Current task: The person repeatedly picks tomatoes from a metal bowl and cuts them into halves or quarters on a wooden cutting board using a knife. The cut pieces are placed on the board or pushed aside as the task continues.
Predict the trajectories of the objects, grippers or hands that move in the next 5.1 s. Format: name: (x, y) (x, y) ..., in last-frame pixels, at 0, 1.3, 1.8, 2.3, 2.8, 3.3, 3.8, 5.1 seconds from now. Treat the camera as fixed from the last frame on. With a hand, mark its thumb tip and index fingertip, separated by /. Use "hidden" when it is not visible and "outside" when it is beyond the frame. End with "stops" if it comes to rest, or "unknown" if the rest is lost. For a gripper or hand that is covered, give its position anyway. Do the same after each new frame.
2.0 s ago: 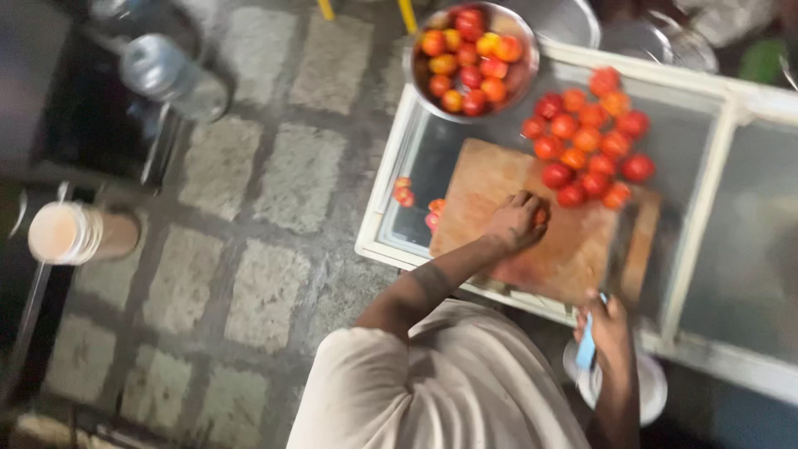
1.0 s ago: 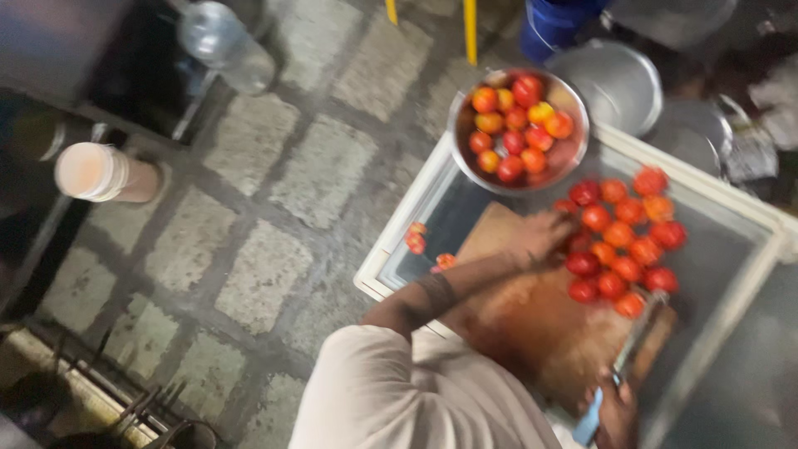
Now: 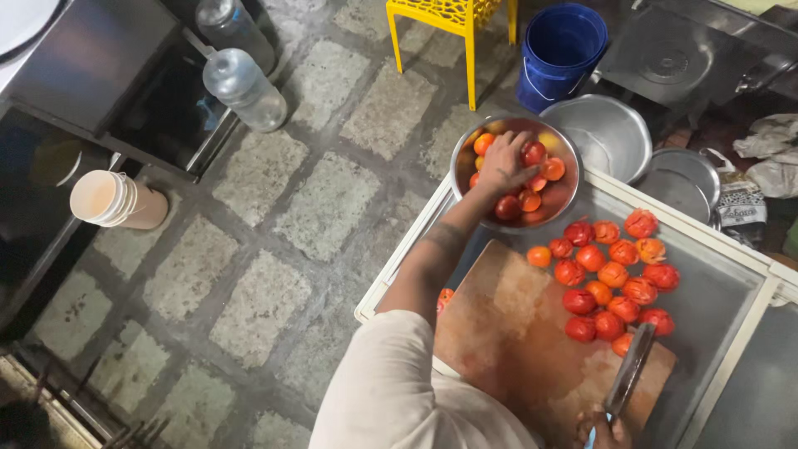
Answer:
blue-handled knife: (620, 389) (585, 399) (549, 367) (559, 365) (546, 380) (563, 385) (450, 308) (565, 395)
large red tomato: (534, 155) (558, 335) (606, 330) (614, 337) (609, 331) (543, 335) (391, 334) (549, 324)
left hand: (536, 169)/(532, 137) (534, 340)/(560, 317) (540, 328)/(564, 311) (544, 331)/(573, 321) (544, 332)/(572, 319) (519, 352)/(536, 328) (410, 333)/(407, 323) (521, 346)/(544, 303)
right hand: (591, 392)/(584, 401) (570, 402)/(566, 418) (538, 380)/(545, 387) (548, 372)/(550, 385) (535, 386)/(538, 400) (549, 387)/(545, 396) (445, 310)/(448, 325) (548, 397)/(543, 410)

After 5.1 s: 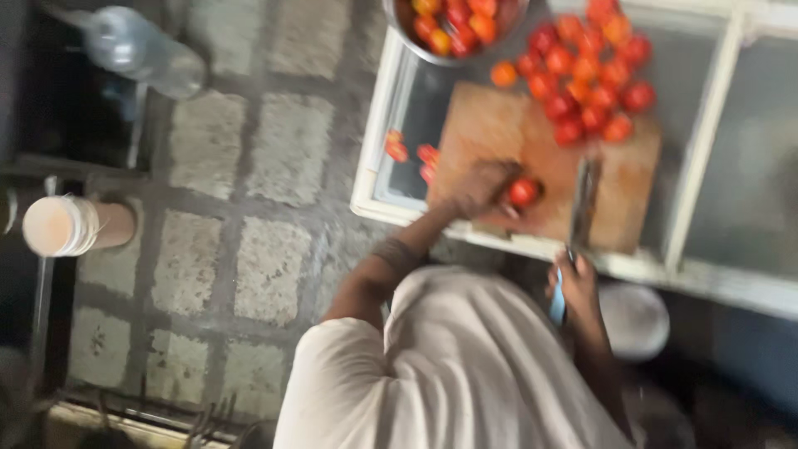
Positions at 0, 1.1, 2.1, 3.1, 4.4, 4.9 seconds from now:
blue-handled knife: (574, 243) (564, 240) (540, 201) (554, 228) (545, 219) (543, 208)
large red tomato: (522, 192) (536, 187) (536, 188) (536, 190) (540, 188) (542, 186)
left hand: (516, 219)/(524, 167) (520, 189)/(544, 177) (521, 191)/(541, 173) (525, 193)/(536, 176) stops
right hand: (558, 252)/(558, 265) (559, 254)/(569, 267) (534, 210)/(540, 221) (549, 236)/(554, 242) (536, 231)/(540, 238) (535, 216)/(539, 231)

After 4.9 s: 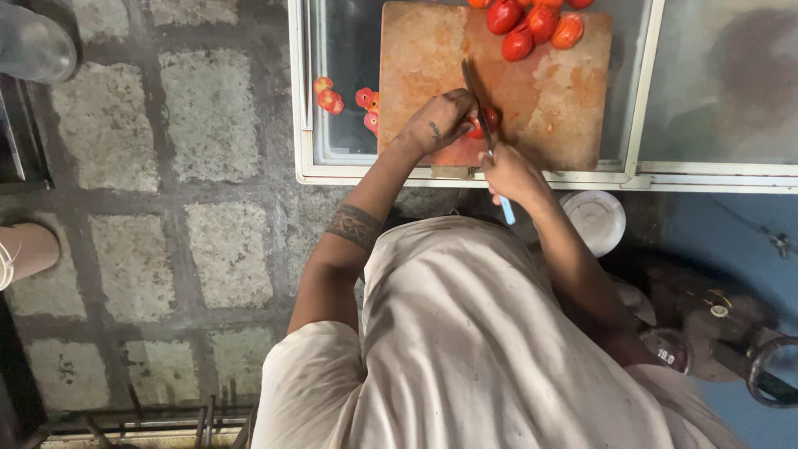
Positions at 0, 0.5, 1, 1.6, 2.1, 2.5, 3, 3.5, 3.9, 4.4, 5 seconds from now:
blue-handled knife: (487, 143) (476, 142) (528, 140) (503, 151) (490, 134) (486, 133) (507, 153) (499, 132) (509, 160) (490, 133) (551, 175)
large red tomato: (483, 121) (482, 118) (491, 115) (498, 118) (493, 115) (494, 115) (489, 118) (491, 118) (495, 112) (501, 113) (480, 33)
left hand: (468, 128)/(469, 114) (468, 127)/(469, 114) (484, 130)/(484, 93) (474, 132)/(489, 110) (473, 128)/(485, 107) (475, 128)/(482, 107) (475, 126)/(480, 108) (472, 134)/(479, 112) (473, 128)/(480, 110) (472, 131)/(472, 110) (487, 67)/(467, 25)
right hand: (481, 154)/(488, 168) (468, 155)/(476, 158) (516, 157)/(520, 173) (499, 164)/(502, 171) (482, 147)/(491, 165) (479, 148)/(487, 163) (499, 160)/(512, 179) (496, 147)/(505, 162) (502, 169)/(502, 136) (480, 146)/(488, 160) (535, 187)/(536, 201)

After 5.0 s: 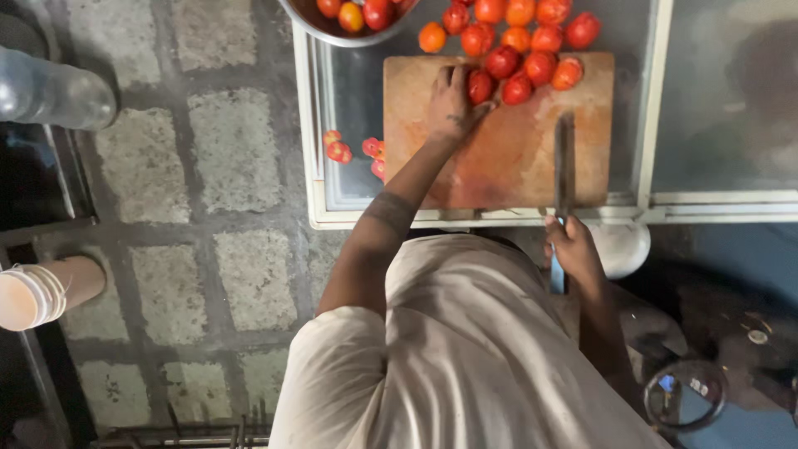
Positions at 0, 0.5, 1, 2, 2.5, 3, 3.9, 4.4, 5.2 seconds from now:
blue-handled knife: (562, 206) (565, 198) (544, 192) (514, 195) (492, 171) (492, 167) (509, 192) (500, 186) (499, 180)
large red tomato: (480, 86) (464, 58) stops
red tomato: hidden hidden (361, 10) (472, 148) (475, 147) (472, 149) (473, 146) (475, 144) (484, 138)
left hand: (493, 105)/(471, 68) outside (366, 9)/outside (463, 162)/(476, 139) (466, 159)/(478, 135) (464, 158)/(475, 134) (467, 154)/(472, 135) (470, 152)/(472, 137) (471, 145)/(473, 137)
right hand: (547, 219)/(549, 232) (552, 213)/(553, 224) (534, 206)/(537, 221) (516, 211)/(526, 220) (489, 184)/(490, 182) (483, 177)/(494, 189) (503, 199)/(513, 212) (495, 197)/(507, 211) (493, 194)/(504, 210)

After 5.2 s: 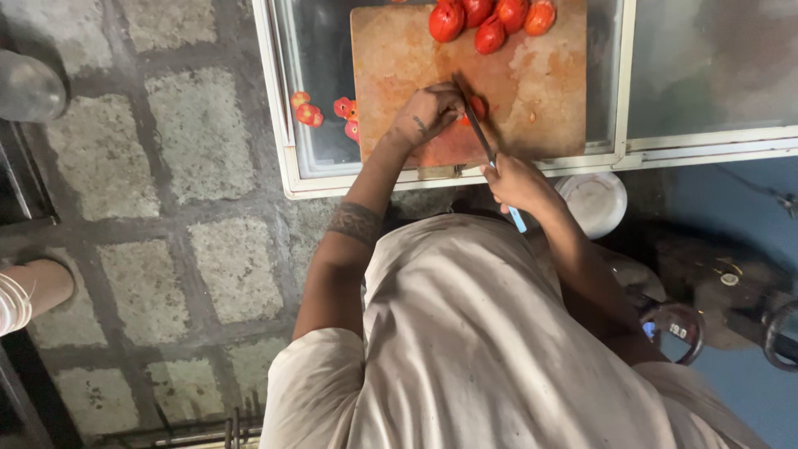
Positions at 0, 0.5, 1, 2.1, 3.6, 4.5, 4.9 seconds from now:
blue-handled knife: (487, 152) (509, 145) (494, 135) (504, 162) (506, 162) (522, 141) (554, 153)
red tomato: (471, 110) (475, 107) (466, 108) (464, 114) (474, 115) (485, 128) (490, 4)
left hand: (458, 117)/(459, 109) (463, 115)/(469, 82) (461, 119)/(467, 96) (459, 120)/(462, 102) (475, 128)/(477, 106) (487, 146)/(491, 108) (495, 27)/outside
right hand: (483, 167)/(494, 183) (500, 159)/(507, 169) (489, 151)/(497, 160) (499, 174)/(515, 194) (500, 169)/(510, 173) (510, 159)/(517, 174) (537, 167)/(539, 180)

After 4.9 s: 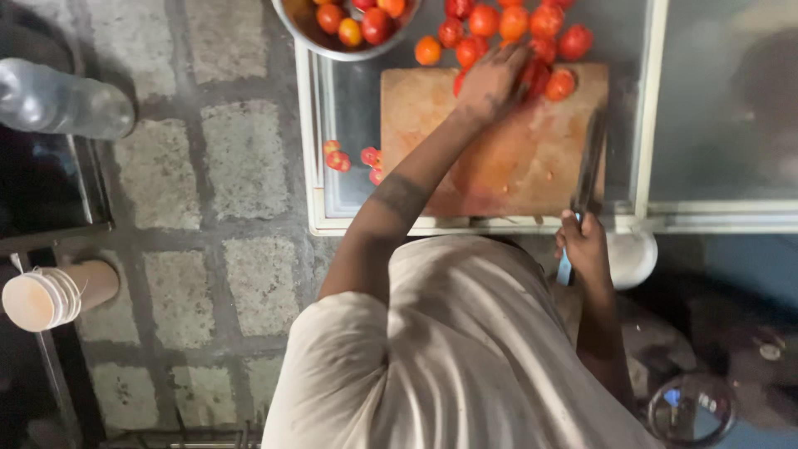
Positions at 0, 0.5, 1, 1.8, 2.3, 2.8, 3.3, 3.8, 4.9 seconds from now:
blue-handled knife: (582, 200) (594, 205) (569, 198) (511, 191) (502, 177) (517, 223) (456, 188) (513, 202) (502, 184)
yellow-orange tomato: hidden (328, 4) (349, 9) (490, 169) (492, 167) (494, 163) (449, 214) (463, 174) (489, 172)
tomato stem-end slice: hidden hidden hidden hidden hidden (512, 165) (423, 146) (354, 149) (354, 149)
left hand: (525, 81)/(529, 47) outside (377, 15)/outside (487, 182)/(488, 157) (487, 181)/(497, 153) (492, 178)/(500, 150) (460, 228)/(452, 198) (462, 192)/(458, 158) (475, 177)/(495, 159)
right hand: (564, 212)/(566, 225) (578, 214)/(576, 228) (554, 212)/(554, 225) (507, 212)/(517, 214) (498, 189)/(507, 189) (516, 253)/(527, 258) (464, 224)/(469, 209) (504, 221)/(514, 226) (501, 204)/(504, 187)

